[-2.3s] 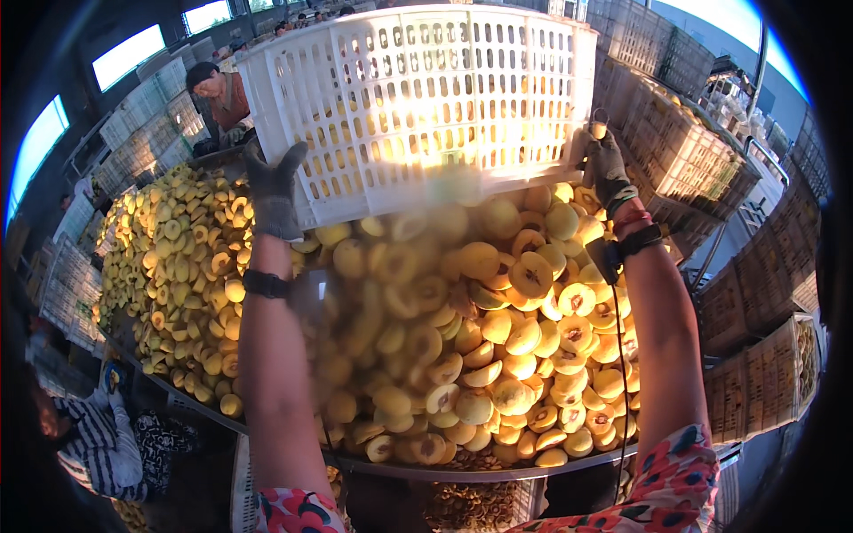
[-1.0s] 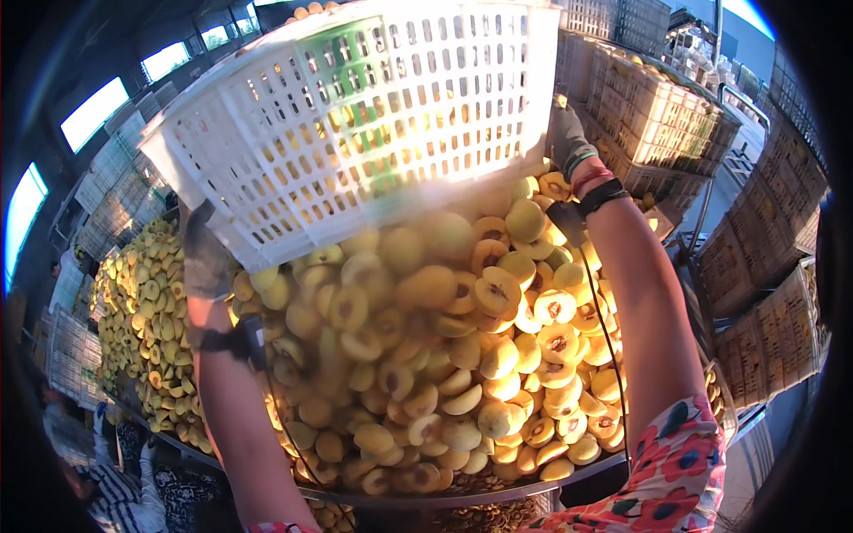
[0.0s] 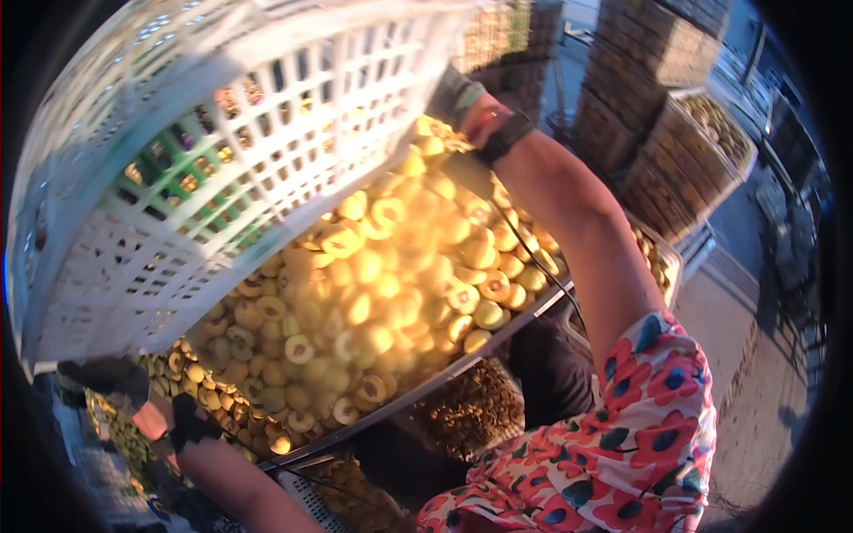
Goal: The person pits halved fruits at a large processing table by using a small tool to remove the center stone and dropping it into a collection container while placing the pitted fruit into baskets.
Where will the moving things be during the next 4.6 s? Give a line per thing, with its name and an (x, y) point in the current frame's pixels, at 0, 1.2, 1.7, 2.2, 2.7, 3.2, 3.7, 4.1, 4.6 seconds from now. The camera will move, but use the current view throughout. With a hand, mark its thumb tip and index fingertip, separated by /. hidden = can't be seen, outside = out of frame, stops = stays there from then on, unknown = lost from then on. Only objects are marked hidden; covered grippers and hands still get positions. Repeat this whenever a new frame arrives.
white plastic crate with green stripe: (220, 173) (693, 321) (703, 340) (694, 335) (666, 292) (650, 291) (644, 298) stops
small metal pitting tool: hidden hidden hidden hidden hidden hidden (725, 331) (594, 377) (467, 455)
left hand: (63, 344)/(64, 311) (660, 286)/(652, 269) (608, 342)/(603, 327) (599, 366)/(592, 349) (621, 332)/(605, 301) (630, 321)/(618, 289) (421, 285)/(386, 276) (396, 295)/(376, 289) (413, 464)/(407, 430)
right hand: (403, 68)/(395, 68) (713, 400)/(711, 398) (792, 355)/(791, 348) (793, 209)/(789, 198) (750, 274)/(755, 266) (703, 318)/(701, 317) (719, 332)/(719, 328) (580, 392)/(579, 379) (473, 468)/(465, 455)

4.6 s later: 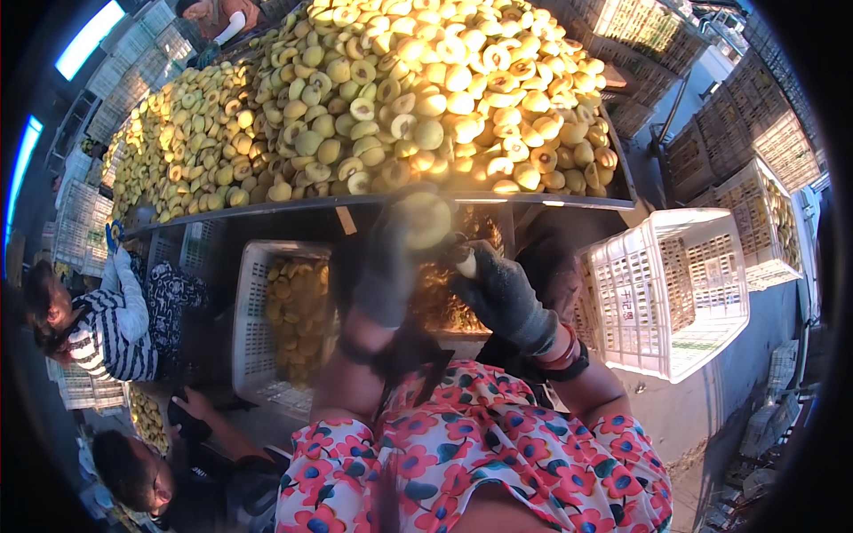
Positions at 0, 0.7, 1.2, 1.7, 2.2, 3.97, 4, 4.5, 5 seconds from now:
small metal pitting tool: (462, 257) (447, 273) (446, 287) (437, 293) (427, 310) (460, 269) (460, 270) (458, 278) (450, 278)
yellow peach half: (424, 220) (422, 249) (426, 264) (425, 269) (429, 286) hidden hidden hidden hidden
left hand: (417, 208)/(426, 191) (394, 240)/(425, 231) (385, 247)/(429, 247) (392, 248)/(427, 253) (420, 262)/(442, 280) (431, 245)/(431, 224) (431, 245)/(432, 225) (460, 260)/(438, 231) (458, 264)/(439, 230)
right hand: (458, 280)/(461, 255) (441, 290)/(450, 269) (440, 312)/(442, 287) (431, 314)/(416, 290) (432, 327)/(417, 320) (447, 286)/(450, 277) (447, 287)/(451, 278) (450, 288)/(447, 286) (438, 295)/(430, 283)

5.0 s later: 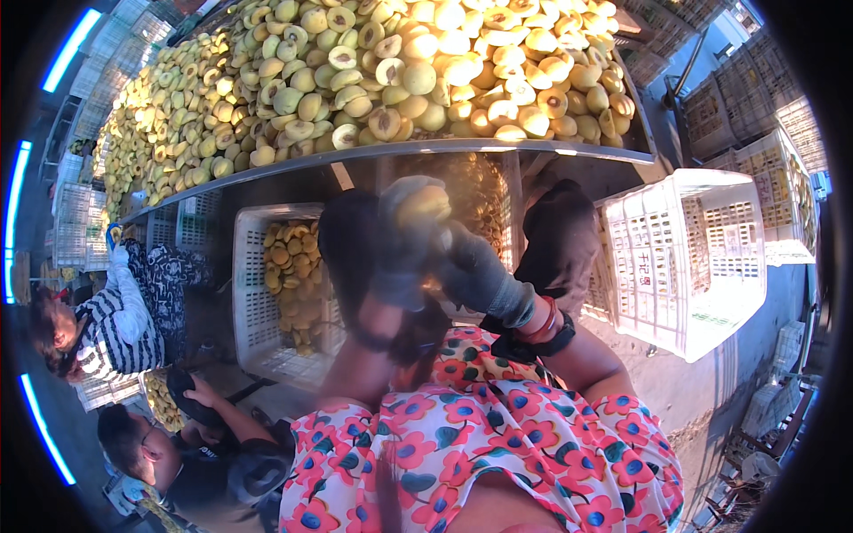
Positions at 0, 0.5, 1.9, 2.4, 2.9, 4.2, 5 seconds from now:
small metal pitting tool: (444, 239) (442, 244) (460, 227) (462, 219) (462, 224) (442, 244) (441, 258)
yellow peach half: (385, 123) (385, 123) (392, 121) (421, 170) (437, 202) (426, 216) hidden
left hand: (449, 223)/(427, 183) (444, 226)/(427, 188) (401, 123)/(375, 123) (430, 171)/(429, 151) (444, 205)/(447, 186) (432, 218)/(433, 199) (304, 183)/(292, 176)
right hand: (430, 258)/(420, 245) (433, 259)/(429, 262) (457, 239)/(459, 226) (451, 235)/(462, 209) (448, 242)/(461, 227) (439, 270)/(428, 247) (437, 273)/(435, 260)

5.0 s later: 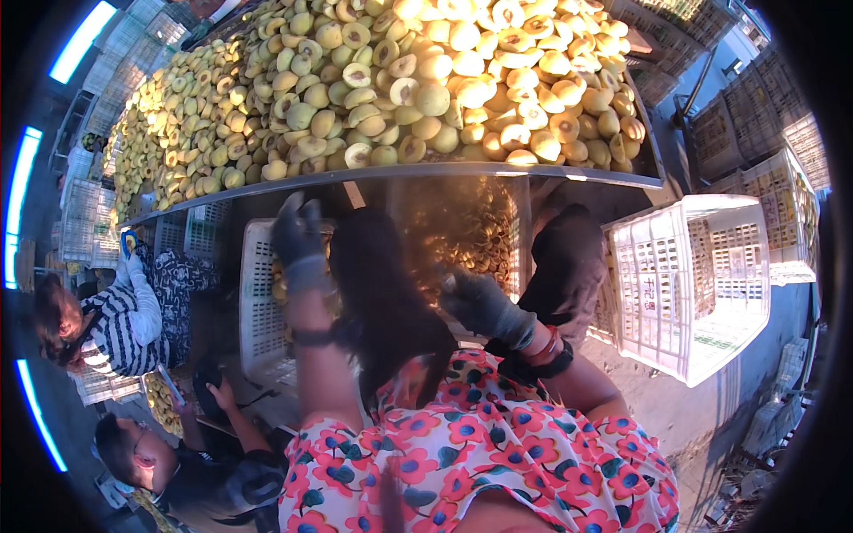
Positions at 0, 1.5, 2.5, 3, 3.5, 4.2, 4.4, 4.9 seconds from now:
small metal pitting tool: (448, 281) (471, 255) (454, 283) (449, 290) (444, 292) (455, 259) (458, 258) (441, 243)
yellow peach half: hidden (446, 228) (443, 253) (444, 259) (436, 262) hidden hidden hidden
yellow peach half: (357, 155) (357, 155) (357, 155) (357, 155) (357, 155) (354, 155) (361, 150) (403, 213)
left hand: (313, 202)/(301, 194) (442, 238)/(436, 206) (398, 243)/(446, 230) (434, 251)/(454, 253) (406, 236)/(448, 247) (357, 155)/(337, 149) (365, 156)/(345, 147) (405, 212)/(398, 191)
right hand: (443, 297)/(441, 284) (457, 269)/(459, 256) (442, 298)/(432, 283) (436, 316)/(433, 305) (437, 316)/(431, 312) (450, 260)/(452, 267) (451, 271)/(455, 273) (432, 262)/(445, 242)

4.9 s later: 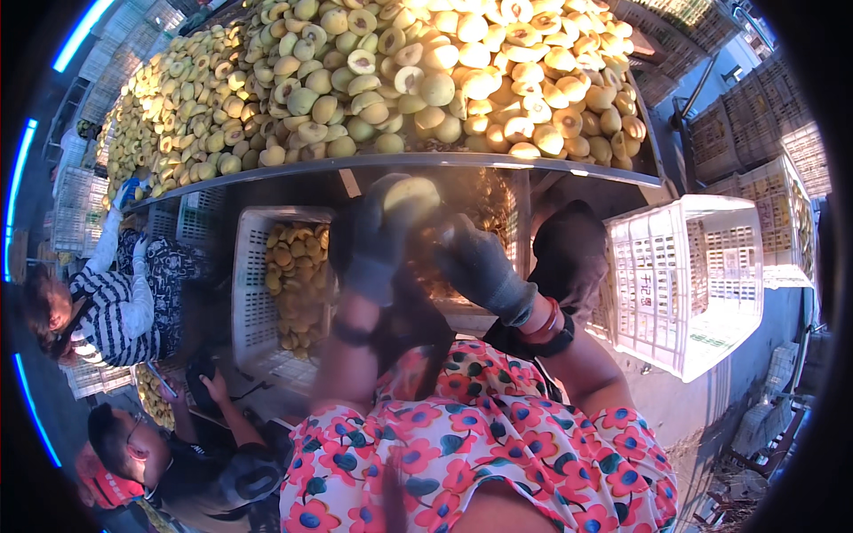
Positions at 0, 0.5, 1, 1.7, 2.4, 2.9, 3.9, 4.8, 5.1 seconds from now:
small metal pitting tool: (445, 233) (452, 238) (450, 259) (453, 248) (460, 246) (470, 242) (472, 245) (454, 246) (452, 252)
yellow peach half: (411, 201) (431, 213) (438, 224) hidden hidden hidden hidden hidden hidden
greenish-yellow peach half: (389, 144) (389, 144) (389, 144) (389, 144) (398, 140) (416, 127) (454, 222) (445, 227) (445, 229)
left hand: (411, 201)/(404, 180) (451, 229)/(434, 197) (432, 233)/(441, 209) (368, 153)/(346, 160) (408, 145)/(382, 143) (403, 122)/(413, 121) (456, 223)/(457, 195) (414, 226)/(447, 202) (412, 226)/(449, 202)
right hand: (436, 252)/(449, 232) (441, 261)/(445, 241) (443, 287)/(437, 280) (447, 266)/(451, 265) (451, 267)/(450, 266) (460, 262)/(460, 259) (457, 260)/(463, 247) (446, 269)/(441, 251) (440, 276)/(430, 257)

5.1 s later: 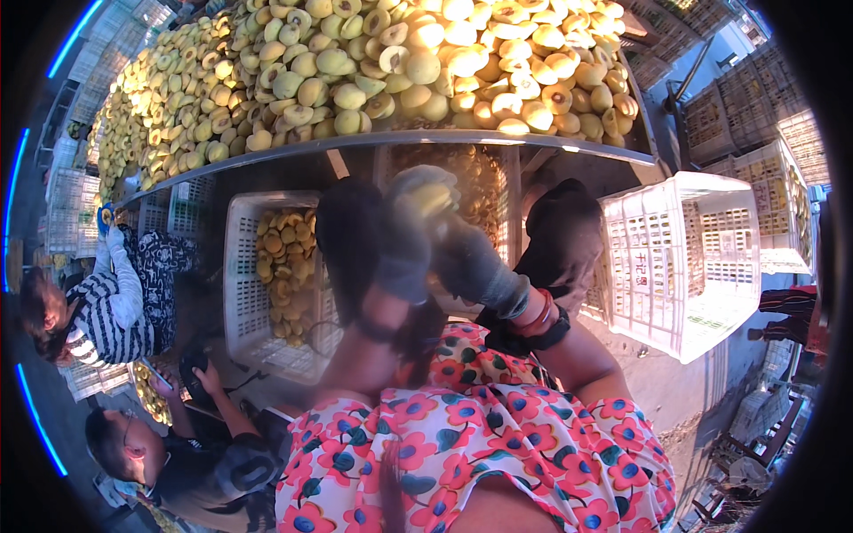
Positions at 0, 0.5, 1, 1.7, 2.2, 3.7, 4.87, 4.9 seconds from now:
small metal pitting tool: (440, 227) (431, 253) (444, 245) (451, 230) (464, 212) (457, 219) (458, 230) (460, 232)
greenish-yellow peach half: (431, 199) (433, 222) hidden hidden hidden hidden hidden hidden
greenish-yellow peach half: (348, 121) (348, 121) (348, 121) (351, 94) (406, 138) (446, 190) (432, 215) (434, 214)
left hand: (396, 196)/(437, 175) (429, 207)/(449, 213) (268, 247)/(250, 248) (377, 122)/(349, 111) (386, 137)/(400, 121) (454, 205)/(433, 169) (451, 209)/(449, 188) (453, 211)/(451, 190)
right hand: (428, 252)/(418, 232) (425, 268)/(413, 257) (435, 256)/(435, 256) (444, 243)/(448, 242) (453, 227)/(455, 224) (449, 237)/(446, 222) (453, 247)/(459, 247) (455, 248)/(460, 248)

